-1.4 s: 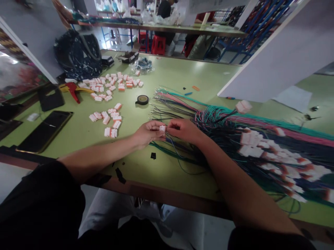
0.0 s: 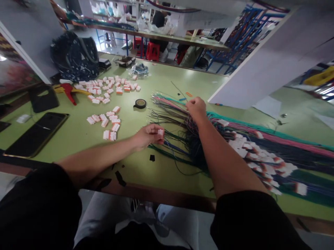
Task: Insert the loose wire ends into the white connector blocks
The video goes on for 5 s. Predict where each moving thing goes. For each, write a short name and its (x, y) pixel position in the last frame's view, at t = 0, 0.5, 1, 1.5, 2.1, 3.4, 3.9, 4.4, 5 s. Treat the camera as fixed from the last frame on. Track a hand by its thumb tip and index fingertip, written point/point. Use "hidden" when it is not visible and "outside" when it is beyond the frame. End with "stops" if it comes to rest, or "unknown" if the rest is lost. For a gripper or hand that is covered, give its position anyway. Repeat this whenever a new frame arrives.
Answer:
thin dark wire: (186, 99) (170, 127) (170, 131) (171, 131) (168, 131) (167, 129) hidden hidden hidden
right hand: (188, 103)/(185, 102) (170, 128)/(168, 129) (171, 131)/(172, 134) (171, 130)/(172, 133) (168, 131)/(168, 134) (167, 128)/(166, 131) unknown

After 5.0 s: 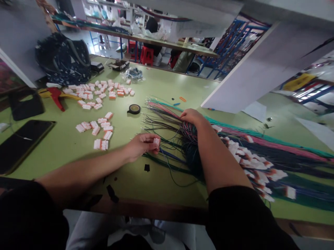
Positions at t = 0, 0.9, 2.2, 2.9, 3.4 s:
thin dark wire: (181, 117) (179, 116) (161, 135) (163, 137) (161, 138)
right hand: (183, 120)/(180, 121) (180, 118)/(178, 119) (161, 135)/(158, 136) (165, 137)/(165, 140) (163, 137)/(162, 141)

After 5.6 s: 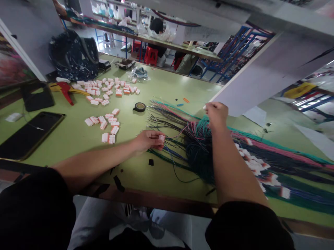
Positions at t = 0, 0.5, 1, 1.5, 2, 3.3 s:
white and orange connector block: (161, 139) (161, 137) (160, 137) (160, 137) (161, 138) (195, 113)
thin pink wire: (206, 108) (174, 128) (170, 135) (168, 136) (166, 135) hidden
left hand: (164, 142)/(164, 136) (162, 141)/(164, 135) (161, 141)/(161, 134) (162, 141)/(161, 134) (161, 141)/(163, 135) (195, 119)/(193, 121)
right hand: (206, 105)/(200, 106) (176, 128)/(171, 129) (171, 133)/(170, 135) (170, 135)/(170, 138) (165, 136)/(164, 138) (185, 129)/(178, 135)

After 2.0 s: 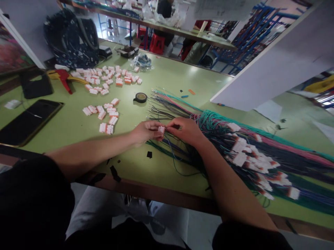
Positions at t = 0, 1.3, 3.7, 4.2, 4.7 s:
white and orange connector block: (161, 130) (200, 103) (207, 109) (201, 105) (205, 106)
roll of black tape: (141, 97) (141, 97) (141, 95) (212, 115) (200, 121)
left hand: (162, 133)/(164, 127) (200, 109)/(197, 112) (201, 123)/(201, 124) (196, 121)/(194, 122) (196, 123)/(196, 120)
right hand: (166, 128)/(165, 130) (188, 121)/(181, 128) (142, 96)/(137, 96) (218, 115)/(212, 108) (204, 123)/(198, 119)

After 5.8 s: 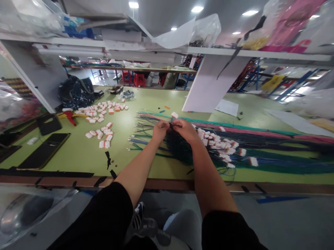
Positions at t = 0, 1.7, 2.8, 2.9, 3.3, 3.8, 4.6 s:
white and orange connector block: (175, 115) (178, 119) (176, 119) (171, 116) (162, 113) (159, 114) (154, 116)
roll of black tape: (172, 125) hidden (169, 127) (168, 128) (167, 127) (167, 124) (157, 134)
right hand: (173, 127)/(170, 124) (169, 122)/(172, 124) (170, 123)/(172, 123) (167, 123)/(169, 121) (164, 127)/(163, 123) (163, 125)/(161, 122) (161, 139)/(154, 137)

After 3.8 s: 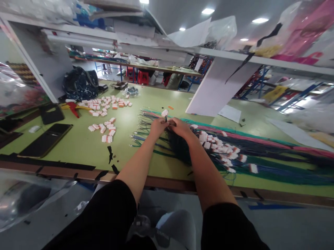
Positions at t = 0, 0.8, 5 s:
white and orange connector block: (164, 113) (159, 114) (196, 125)
roll of black tape: (171, 124) (161, 133) (125, 121)
right hand: (167, 125)/(165, 121) (165, 138)/(158, 136) (146, 145)/(145, 147)

